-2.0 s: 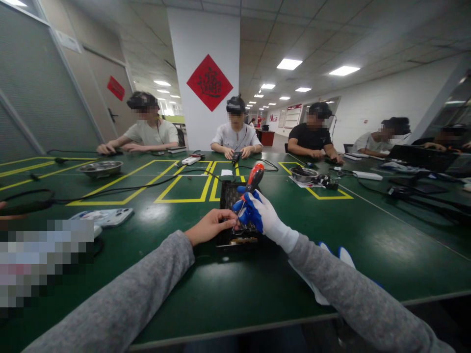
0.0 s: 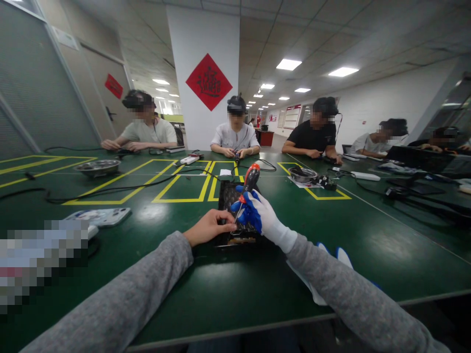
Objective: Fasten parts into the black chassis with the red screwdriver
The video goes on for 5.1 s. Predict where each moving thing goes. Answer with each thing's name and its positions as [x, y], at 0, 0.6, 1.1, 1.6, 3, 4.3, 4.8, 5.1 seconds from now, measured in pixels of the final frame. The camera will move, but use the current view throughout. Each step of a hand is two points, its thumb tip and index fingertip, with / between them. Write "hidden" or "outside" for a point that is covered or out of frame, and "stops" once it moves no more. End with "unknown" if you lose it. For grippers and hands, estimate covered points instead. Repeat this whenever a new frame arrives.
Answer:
red and black screwdriver: [246, 192] [248, 192] [264, 187] [258, 192] [263, 189] [260, 198] [262, 196] [272, 187]
left hand: [237, 228]/[234, 230] [236, 225]/[234, 228] [208, 212]/[219, 210] [211, 218]/[215, 219] [231, 213]/[230, 216] [231, 215]/[229, 218] [233, 214]/[231, 218] [227, 207]/[232, 214]
right hand: [247, 193]/[240, 188] [248, 192]/[239, 190] [258, 187]/[258, 182] [249, 197]/[249, 193] [262, 185]/[257, 189] [247, 207]/[244, 194] [251, 204]/[246, 191] [263, 192]/[262, 180]

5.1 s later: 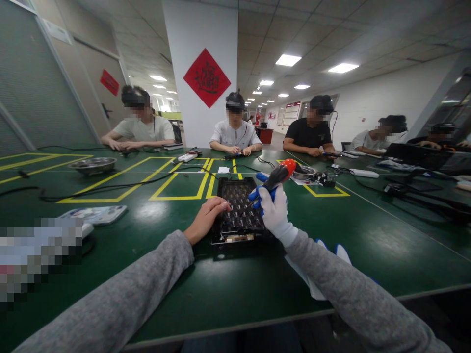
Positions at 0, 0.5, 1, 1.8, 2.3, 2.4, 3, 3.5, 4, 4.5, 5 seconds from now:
red and black screwdriver: [270, 183] [265, 183] [264, 183] [267, 182] [267, 182] [268, 182] [258, 177] [260, 180] [257, 178] stops
left hand: [225, 204]/[231, 212] [230, 212]/[241, 223] [232, 215]/[244, 228] [233, 216]/[244, 228] [233, 214]/[245, 221] [240, 214]/[246, 216] [252, 212]/[251, 217] [251, 214]/[253, 215] [252, 218]/[250, 219] stops
right hand: [261, 189]/[260, 177] [261, 187]/[257, 182] [258, 188]/[255, 183] [263, 187]/[258, 181] [263, 187]/[258, 181] [263, 186]/[258, 181] [259, 180]/[250, 179] [267, 180]/[252, 179] [261, 181]/[248, 180] [262, 183]/[252, 180] [258, 186]/[251, 183]

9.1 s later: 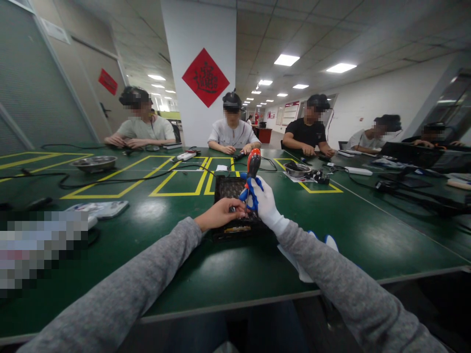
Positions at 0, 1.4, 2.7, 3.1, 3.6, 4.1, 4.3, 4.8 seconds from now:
left hand: [247, 215]/[247, 215] [247, 215]/[245, 215] [241, 198]/[243, 219] [248, 215]/[244, 215] stops

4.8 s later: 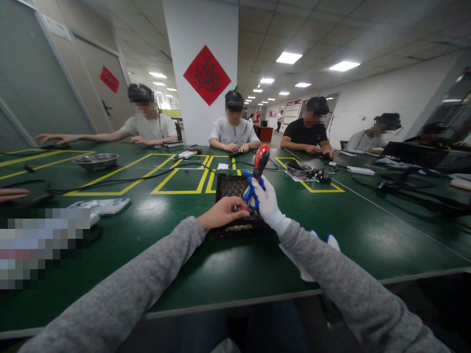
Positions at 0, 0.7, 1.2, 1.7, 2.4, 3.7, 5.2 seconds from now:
left hand: [250, 214]/[249, 213] [250, 214]/[246, 217] [250, 214]/[249, 217] [249, 213]/[248, 216] [250, 214]/[247, 213] [247, 208]/[251, 201] [243, 204]/[244, 206]
right hand: [253, 179]/[248, 177] [253, 180]/[248, 177] [253, 179]/[248, 175] [253, 179]/[248, 176] [255, 178]/[249, 175] [261, 174]/[256, 172] [254, 180]/[255, 182]

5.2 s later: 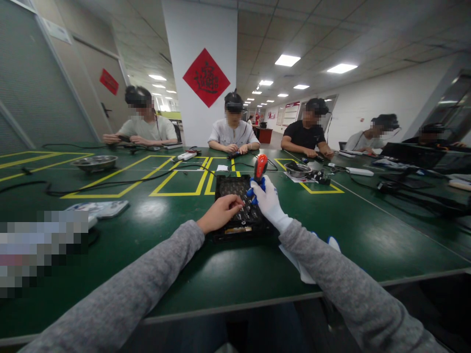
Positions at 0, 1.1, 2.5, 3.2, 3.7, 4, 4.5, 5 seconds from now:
red and black screwdriver: [258, 176] [265, 178] [271, 179] [270, 179] [268, 179] [270, 177] [273, 177] [262, 182]
left hand: [242, 206]/[243, 208] [244, 211]/[241, 210] [241, 208]/[241, 210] [243, 209]/[244, 211] [244, 210]/[246, 212] [242, 209]/[245, 210] [242, 201]/[243, 208] [242, 205]/[247, 218]
right hand: [254, 182]/[254, 184] [266, 177]/[260, 175] [274, 175]/[267, 175] [273, 176]/[266, 176] [272, 175]/[263, 176] [274, 175]/[266, 173] [272, 177]/[265, 176] [259, 187]/[255, 182]

